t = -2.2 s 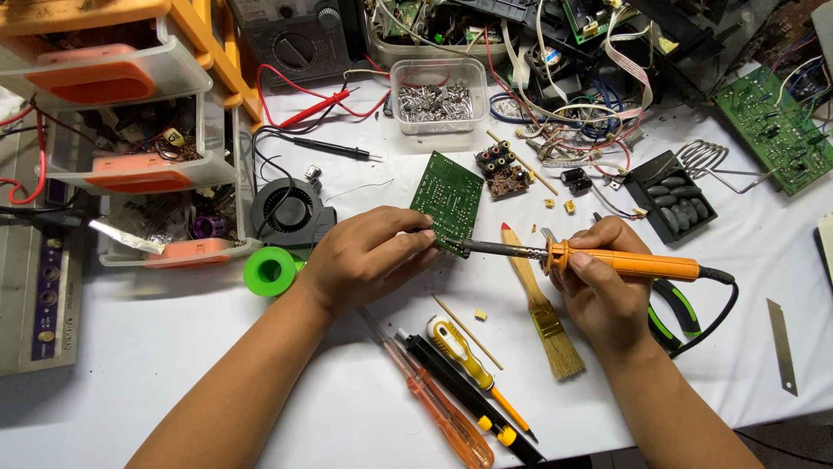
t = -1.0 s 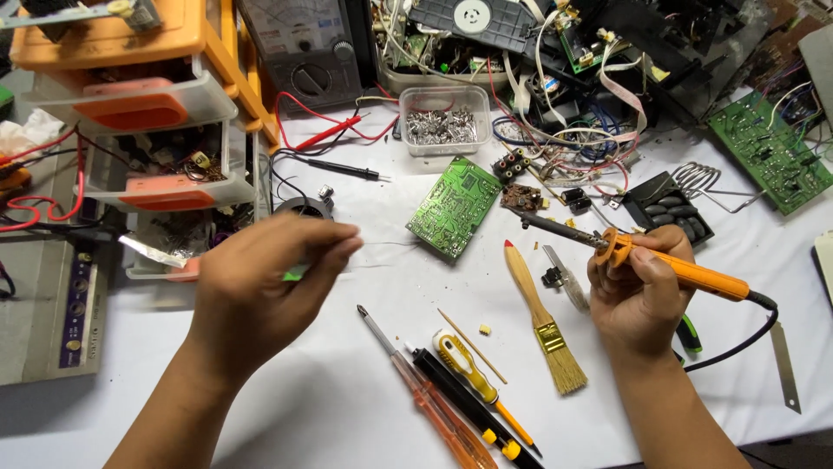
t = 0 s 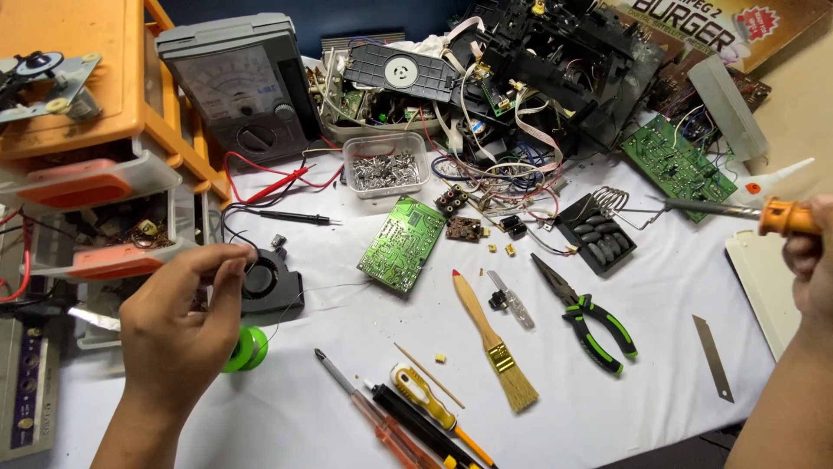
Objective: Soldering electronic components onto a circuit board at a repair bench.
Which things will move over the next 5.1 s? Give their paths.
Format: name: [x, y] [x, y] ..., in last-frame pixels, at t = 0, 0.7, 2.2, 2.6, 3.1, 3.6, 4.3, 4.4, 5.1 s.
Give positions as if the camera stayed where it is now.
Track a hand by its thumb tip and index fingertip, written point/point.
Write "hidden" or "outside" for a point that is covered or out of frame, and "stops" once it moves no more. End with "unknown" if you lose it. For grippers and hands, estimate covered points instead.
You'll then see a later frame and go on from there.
small green circuit board: [402, 244] [402, 244] [373, 245] [405, 259] [420, 268] [416, 273] [400, 290] stops
orange-handled soldering iron: [794, 218] [699, 222] [688, 225] stops
left hand: [233, 261]/[243, 255] [265, 247]/[257, 212] [273, 250]/[253, 199] [311, 244]/[326, 234] [347, 287]/[370, 264] [368, 307]/[372, 276] [398, 346]/[388, 308] stops
right hand: [815, 200]/[813, 216] [700, 205]/[703, 217] [404, 267]/[356, 209] [404, 298]/[397, 214] [420, 300]/[416, 223] [414, 308]/[412, 229] [397, 321]/[400, 249] stops

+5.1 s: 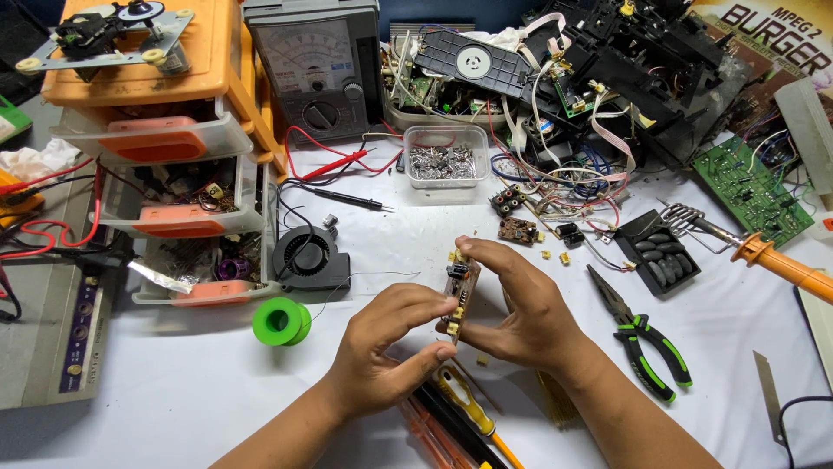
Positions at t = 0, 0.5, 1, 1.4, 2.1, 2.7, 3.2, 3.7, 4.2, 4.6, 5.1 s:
small green circuit board: [458, 293] [456, 288] [454, 280] [462, 266] [459, 274] [446, 238] [388, 165] [385, 177] [379, 174] stops
thin wooden stick: [475, 384] [475, 384] [475, 384] [475, 384] [475, 384] [475, 384] [464, 350] [453, 319] [458, 335] [461, 342] [469, 286]
left hand: [453, 349]/[452, 304] [429, 326]/[429, 281] [407, 304]/[415, 266] [386, 277]/[384, 267] [360, 271]/[376, 265] [419, 216]/[448, 208] [356, 164]/[377, 140] [353, 171]/[367, 143] [354, 181]/[363, 150] [372, 204]/[351, 149] [374, 217]/[354, 155]
right hand: [447, 322]/[466, 250] [441, 325]/[464, 242] [440, 318]/[468, 236] [454, 292]/[470, 228] [466, 304]/[452, 242] [474, 292]/[450, 268] [454, 360]/[462, 364] [456, 338]/[450, 334] [482, 330]/[470, 339] [477, 331]/[476, 339] [491, 284]/[480, 282]

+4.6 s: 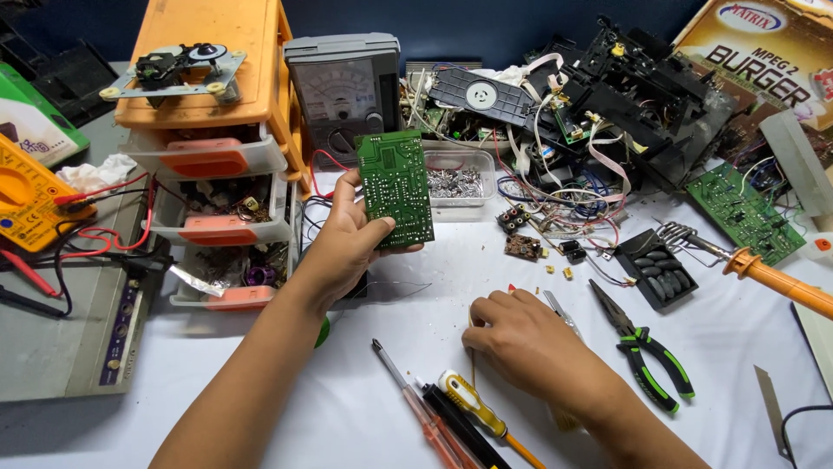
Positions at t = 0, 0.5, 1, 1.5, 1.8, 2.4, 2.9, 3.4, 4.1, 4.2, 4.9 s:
small green circuit board: [394, 189] [397, 192] [422, 199] [464, 230] [461, 229] [464, 232] [463, 230] [464, 231] [462, 231] [456, 225] [453, 228]
thin wooden stick: [472, 349] [480, 296] [556, 257] [562, 289] [555, 289] [543, 295] [537, 294] [539, 294] [546, 293] [558, 291] [541, 293]
left hand: [393, 218]/[375, 170] [394, 230]/[377, 175] [411, 239]/[401, 181] [457, 268]/[445, 204] [449, 267]/[438, 207] [457, 267]/[443, 206] [457, 269]/[441, 202] [456, 271]/[448, 200] [455, 270]/[449, 199] [449, 267]/[441, 198] [443, 265]/[434, 200]
right hand: [488, 339]/[486, 347] [500, 294]/[490, 292] [523, 265]/[523, 259] [514, 288]/[528, 286] [508, 287]/[519, 285] [498, 289]/[508, 289] [493, 290]/[503, 290] [495, 287]/[502, 289] [499, 292]/[508, 292] [510, 286]/[517, 286] [499, 287]/[504, 288]

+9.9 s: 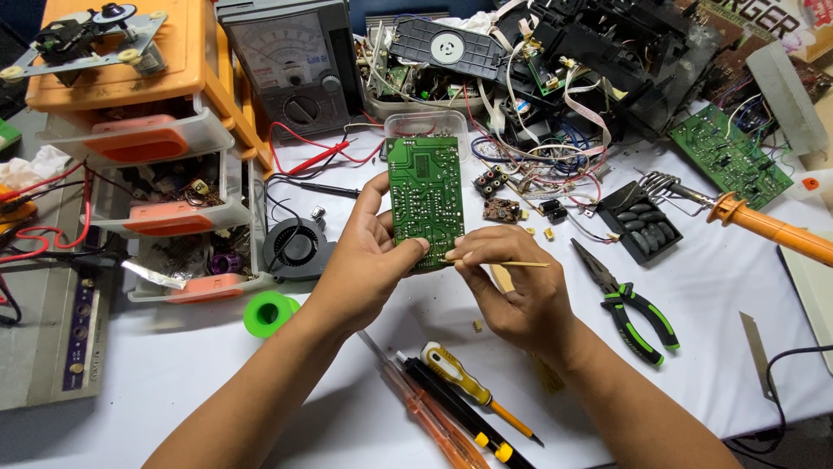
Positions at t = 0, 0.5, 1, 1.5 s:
small green circuit board: [424, 205] [425, 203] [397, 165] [396, 135]
thin wooden stick: [495, 263] [502, 265] [503, 276] [457, 364]
left hand: [423, 243]/[411, 176] [421, 242]/[411, 175] [386, 191]/[373, 135] [399, 160]/[388, 115]
right hand: [456, 260]/[465, 264] [461, 266]/[469, 271] [495, 283]/[479, 258] [737, 288]/[747, 294]

